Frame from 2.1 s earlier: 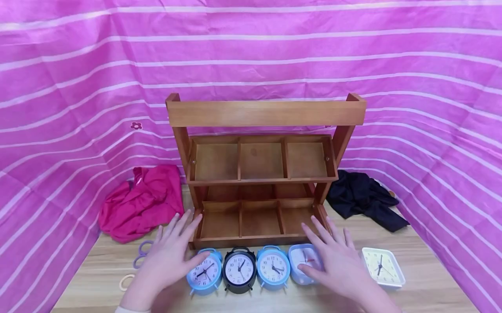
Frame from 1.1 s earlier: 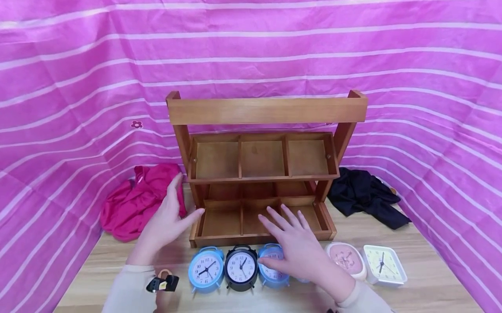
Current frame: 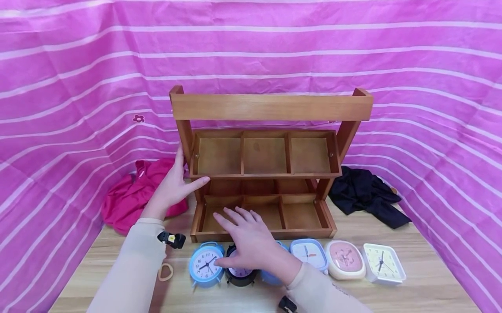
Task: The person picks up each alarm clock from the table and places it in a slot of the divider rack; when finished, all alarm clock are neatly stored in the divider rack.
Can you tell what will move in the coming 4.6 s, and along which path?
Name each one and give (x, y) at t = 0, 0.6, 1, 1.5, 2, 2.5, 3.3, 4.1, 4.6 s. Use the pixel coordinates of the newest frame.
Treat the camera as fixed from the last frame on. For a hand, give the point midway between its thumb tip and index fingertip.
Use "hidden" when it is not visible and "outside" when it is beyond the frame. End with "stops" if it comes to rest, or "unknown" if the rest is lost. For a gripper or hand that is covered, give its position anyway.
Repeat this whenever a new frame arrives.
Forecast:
round blue alarm clock: (207, 265) (207, 265) (207, 265) (205, 265) (205, 266) (201, 262) (214, 227) (221, 212) (221, 215)
right hand: (209, 242) (197, 259) (195, 266) (196, 269) (195, 270) (191, 266) (206, 230) (214, 215) (214, 217)

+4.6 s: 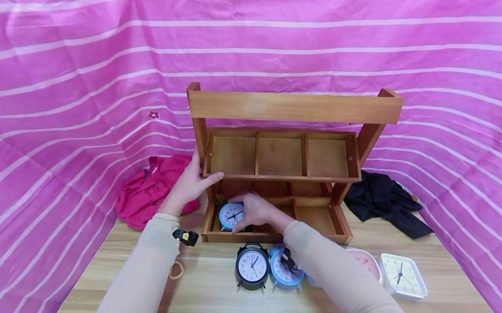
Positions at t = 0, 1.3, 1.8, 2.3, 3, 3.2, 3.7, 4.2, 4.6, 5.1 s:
right hand: (226, 218) (228, 214) (243, 211) (251, 234) (240, 275) (239, 275) (239, 275) (240, 277) (239, 276) (241, 267)

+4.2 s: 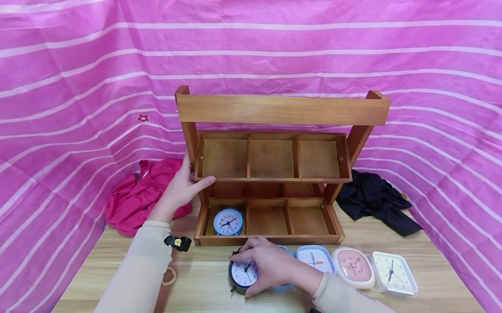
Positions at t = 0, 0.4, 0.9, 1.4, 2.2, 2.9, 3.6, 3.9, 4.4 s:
round black alarm clock: (244, 271) (244, 270) (246, 263) (253, 245) (266, 217) (268, 218) stops
right hand: (233, 281) (233, 279) (234, 271) (241, 252) (257, 223) (259, 224) (261, 227) (261, 227) (263, 221)

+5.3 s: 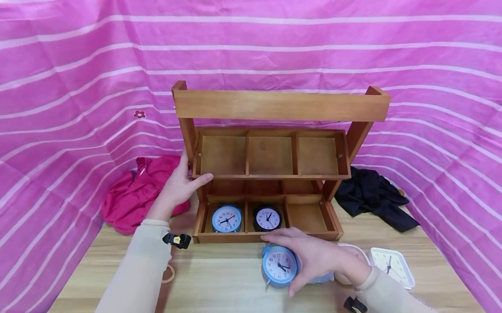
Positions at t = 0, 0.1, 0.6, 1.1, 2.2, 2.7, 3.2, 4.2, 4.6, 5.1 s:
round blue alarm clock: (279, 265) (279, 265) (279, 265) (279, 268) (287, 247) (301, 221) (309, 212) (309, 215) stops
right hand: (272, 267) (271, 273) (269, 280) (268, 278) (280, 255) (294, 228) (302, 216) stops

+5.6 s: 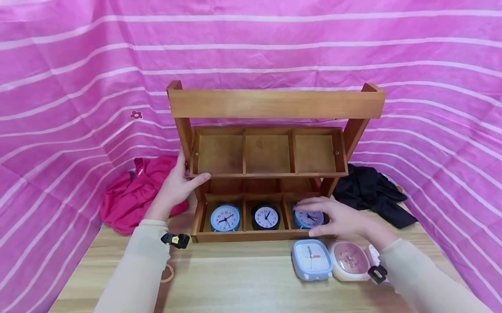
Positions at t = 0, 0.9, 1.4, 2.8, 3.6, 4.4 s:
square lavender-blue alarm clock: (311, 259) (311, 259) (310, 262) (258, 182) (220, 154) (219, 156)
right hand: (301, 223) (299, 266) (298, 268) (244, 187) (204, 158) (206, 160)

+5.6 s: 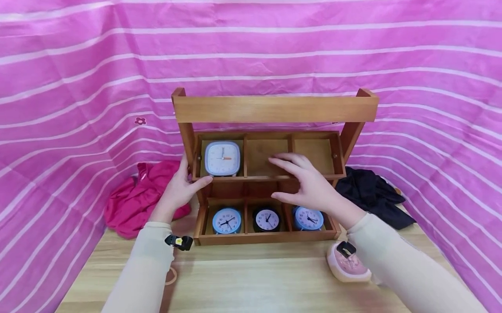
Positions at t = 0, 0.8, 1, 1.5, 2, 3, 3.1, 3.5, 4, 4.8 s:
pink and cream alarm clock: (348, 263) (348, 263) (348, 263) (348, 263) (345, 261) (345, 250) (341, 246) (324, 216) (292, 168) (266, 156)
right hand: (268, 179) (303, 219) (313, 228) (329, 261) (336, 269) (333, 257) (330, 251) (315, 222) (279, 174) (254, 160)

